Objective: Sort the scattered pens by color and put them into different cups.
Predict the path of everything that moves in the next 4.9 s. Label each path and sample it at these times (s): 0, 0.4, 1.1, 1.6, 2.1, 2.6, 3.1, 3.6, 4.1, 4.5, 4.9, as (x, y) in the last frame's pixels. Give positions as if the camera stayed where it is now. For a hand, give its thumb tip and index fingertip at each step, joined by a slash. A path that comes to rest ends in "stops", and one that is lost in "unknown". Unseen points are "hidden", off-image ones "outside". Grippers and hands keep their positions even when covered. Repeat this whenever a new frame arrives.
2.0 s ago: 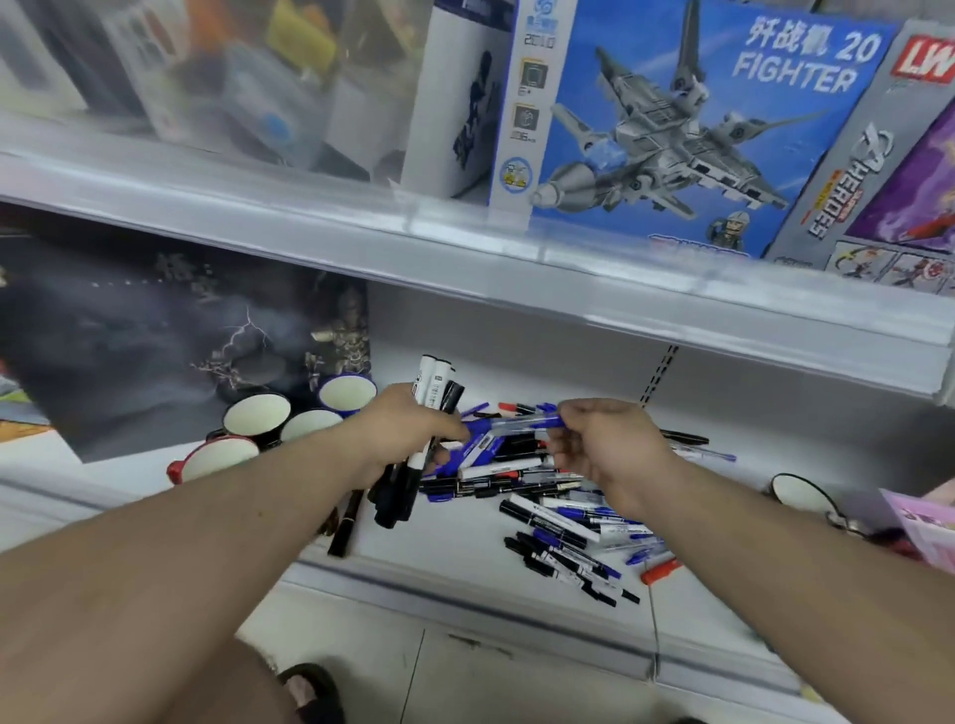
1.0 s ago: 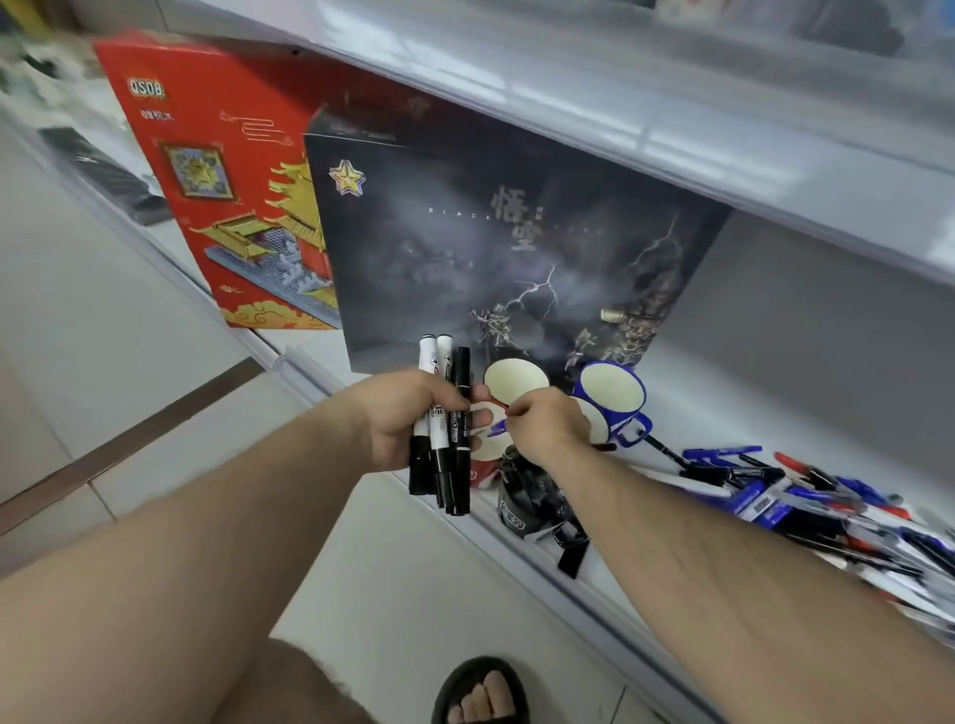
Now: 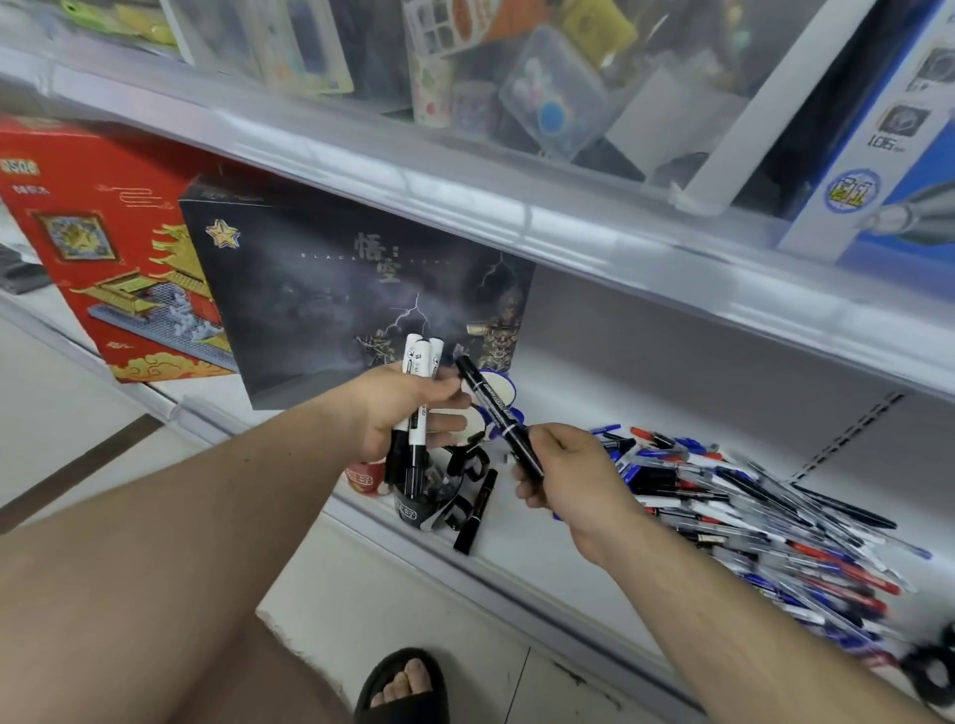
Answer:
bunch of white markers with black caps: (413, 411) (467, 429) (929, 546) outside outside outside outside (941, 545) (723, 488) (587, 429) (539, 408)
thick black marker: (500, 417) (546, 468) outside outside outside outside hidden hidden hidden hidden hidden
white marker with black cap: hidden hidden hidden hidden hidden hidden hidden hidden (630, 440) (499, 408) (398, 386)
left hand: (459, 385)/(456, 381) (523, 404)/(505, 417) (928, 599)/(915, 574) outside outside outside outside (908, 497)/(954, 499) (678, 417)/(684, 425) (540, 388)/(540, 403) (422, 336)/(434, 356)
right hand: (536, 433)/(512, 452) (603, 447)/(599, 435) outside outside outside outside outside (888, 584)/(870, 593) (731, 526)/(703, 482) (620, 441)/(617, 433) (600, 417)/(590, 401)

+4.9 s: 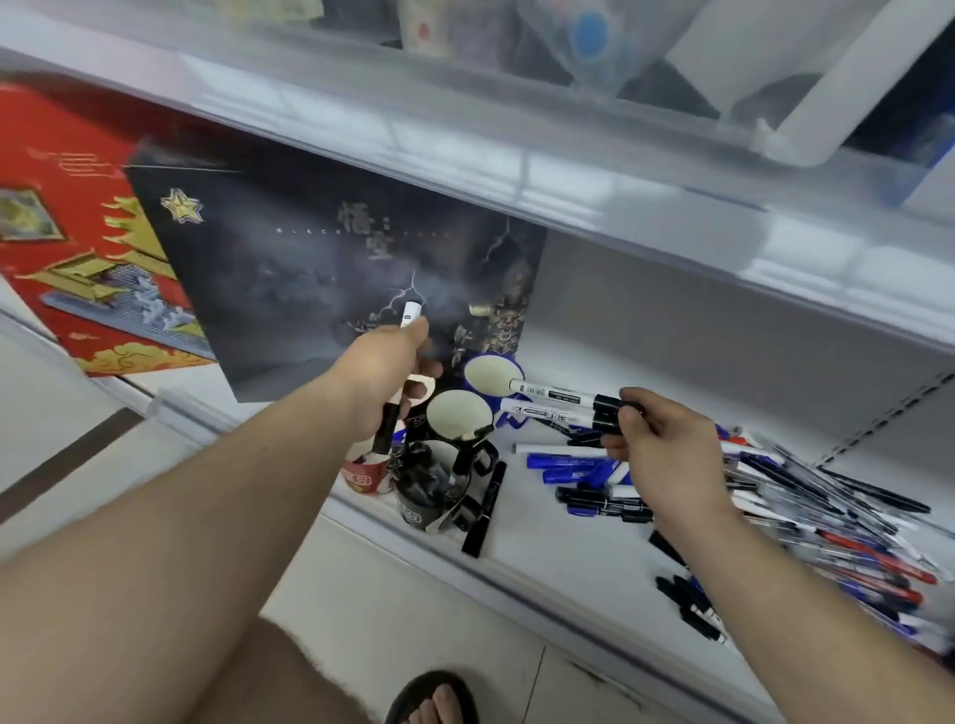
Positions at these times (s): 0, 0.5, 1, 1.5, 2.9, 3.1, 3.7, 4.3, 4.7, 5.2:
bunch of white markers with black caps: (564, 408) (501, 416) (665, 464) outside outside stops
white marker with black cap: (397, 381) (376, 390) (564, 441) (913, 546) outside outside outside outside hidden hidden
left hand: (423, 322)/(437, 344) (397, 353)/(400, 349) (615, 423)/(604, 419) outside outside outside outside outside outside (761, 575)/(748, 543)
right hand: (631, 413)/(618, 393) (552, 411)/(530, 392) (737, 479)/(715, 448) outside outside outside outside outside outside (726, 671)/(744, 570)

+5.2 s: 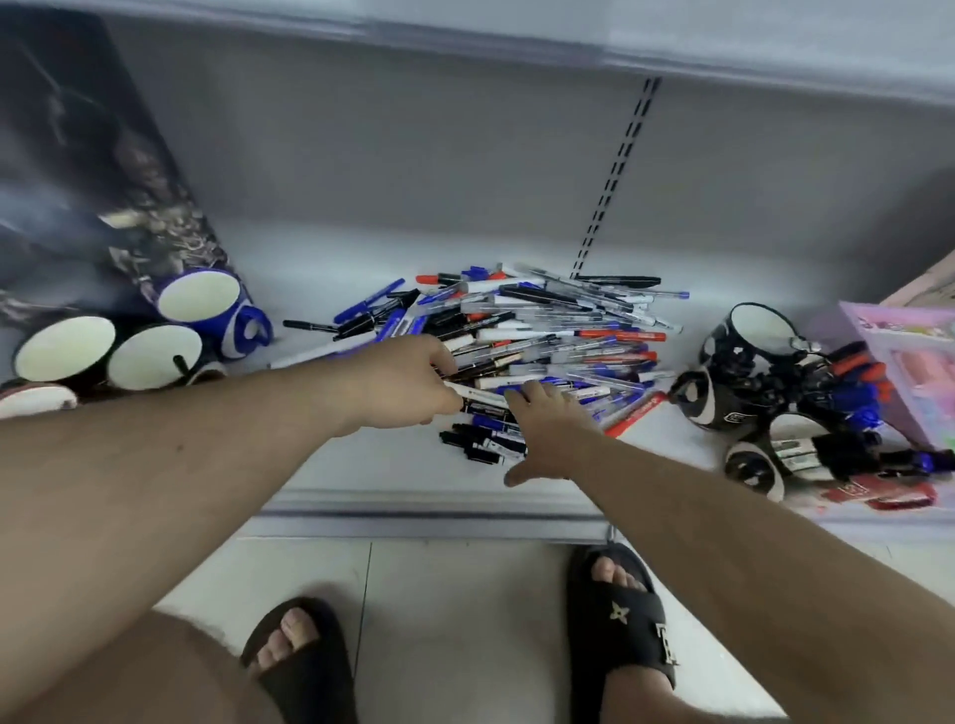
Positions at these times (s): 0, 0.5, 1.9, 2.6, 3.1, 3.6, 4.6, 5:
bunch of slim black, white and blue markers: (485, 433) (472, 433) (475, 363) (460, 375) (454, 359) (463, 369) (505, 383) (503, 381)
thick black marker: hidden hidden (536, 286) (539, 278) (574, 256) (628, 263) (692, 287) (761, 325)
white pen: hidden hidden hidden hidden hidden (520, 356) (568, 396) (565, 394)
left hand: (459, 399)/(459, 373) (442, 422)/(440, 399) (476, 361)/(444, 359) (520, 360)/(508, 377) (485, 392)/(481, 369) (489, 414)/(490, 391) (557, 396)/(569, 399) (549, 403)/(563, 407)
right hand: (502, 486)/(512, 395) (495, 488)/(489, 394) (477, 326)/(470, 325) (471, 328)/(454, 339) (519, 278)/(483, 311) (580, 296)/(564, 305) (609, 303)/(586, 319) (740, 290)/(712, 353)

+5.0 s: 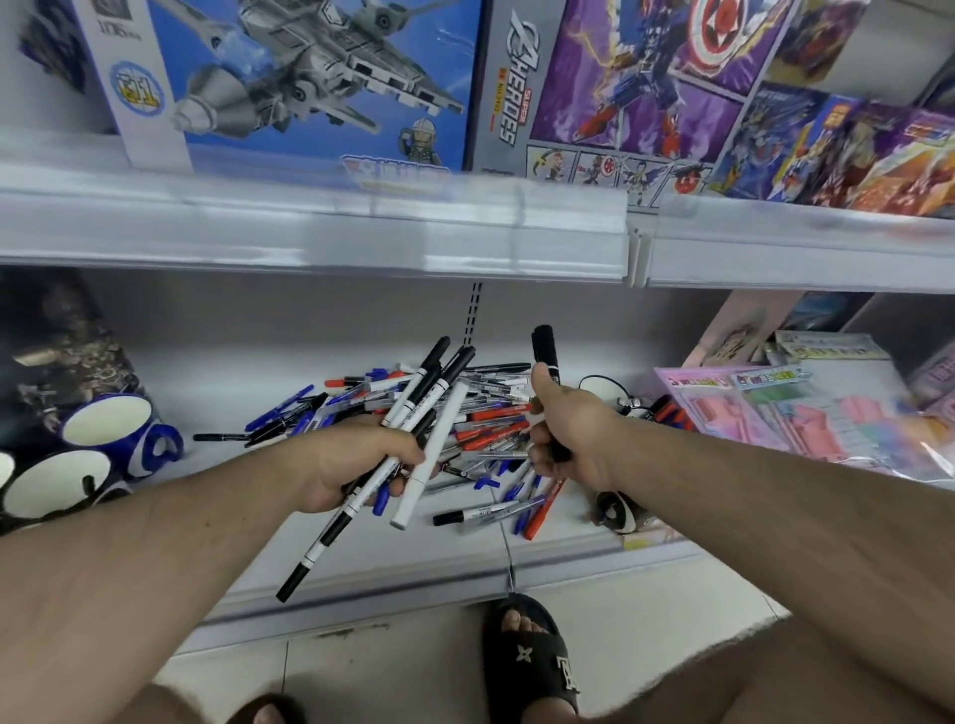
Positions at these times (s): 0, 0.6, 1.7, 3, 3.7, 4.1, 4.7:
bunch of slim black, white and blue markers: (388, 455) (412, 445) (564, 426) (502, 430) (532, 428) (557, 433) (585, 427)
thick black marker: (551, 391) (546, 419) (809, 406) (616, 374) (647, 404) (659, 391) (680, 423)
white pen: (428, 455) (454, 440) (707, 394) hidden hidden hidden hidden
left hand: (417, 464)/(428, 466) (446, 452)/(463, 461) (596, 425)/(590, 420) (522, 439)/(517, 428) (556, 443)/(569, 428) (598, 426)/(595, 433) (629, 426)/(611, 431)
right hand: (534, 370)/(527, 413) (519, 384)/(518, 403) (772, 379)/(766, 385) (593, 370)/(618, 374) (699, 351)/(680, 338) (735, 372)/(709, 358) (734, 397)/(735, 392)

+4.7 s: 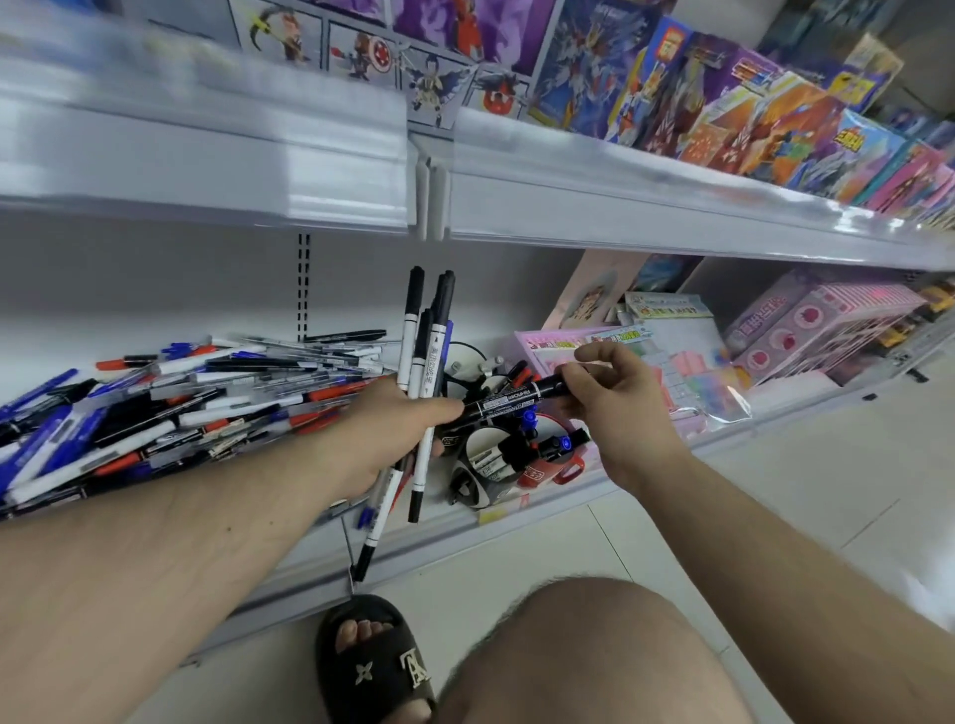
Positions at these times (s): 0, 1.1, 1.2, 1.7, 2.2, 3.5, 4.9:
bunch of slim black, white and blue markers: (412, 411) (381, 425) (378, 426) (297, 431) (274, 413) (313, 421) (310, 391)
thick black marker: (515, 400) (532, 438) (523, 443) hidden hidden hidden hidden
left hand: (461, 406)/(442, 413) (422, 432)/(432, 424) (420, 433)/(434, 421) (350, 432)/(344, 447) (319, 408)/(317, 402) (348, 459)/(338, 450) (349, 409)/(336, 409)
right hand: (571, 367)/(571, 362) (542, 390)/(532, 392) (509, 370)/(498, 375) (346, 355)/(359, 329) (354, 271)/(388, 277) (368, 270)/(359, 266) (528, 343)/(520, 330)

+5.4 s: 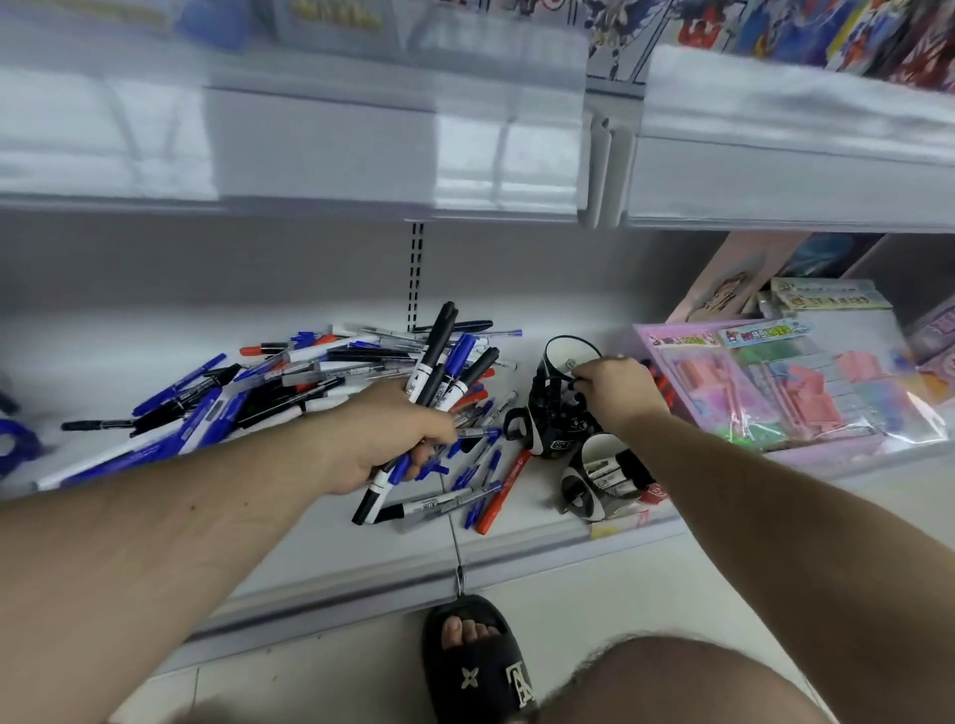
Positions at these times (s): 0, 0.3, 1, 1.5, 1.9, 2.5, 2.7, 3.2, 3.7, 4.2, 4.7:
bunch of slim black, white and blue markers: (418, 411) (418, 423) (403, 441) (397, 436) (382, 437) (440, 404) (447, 404) (439, 403) (423, 407) (437, 432) (427, 457)
pair of slim black and white markers: hidden hidden hidden (454, 401) (499, 377) (633, 366) (615, 373) (572, 388) hidden hidden hidden
left hand: (447, 444)/(435, 438) (449, 460)/(440, 446) (461, 461)/(446, 446) (473, 470)/(467, 452) (466, 453)/(455, 442) (477, 382)/(500, 385) (479, 384)/(503, 387) (469, 388)/(492, 390) (453, 392)/(479, 399) (482, 426)/(513, 432) (494, 458)/(519, 470)
right hand: (586, 382)/(580, 389) (578, 393)/(562, 387) (433, 312)/(453, 390) (454, 357)/(461, 365) (530, 326)/(523, 332) (684, 339)/(665, 332) (656, 351)/(644, 358) (585, 385)/(573, 364) (542, 388)/(576, 359) (463, 286)/(458, 308) (429, 367)/(441, 340)

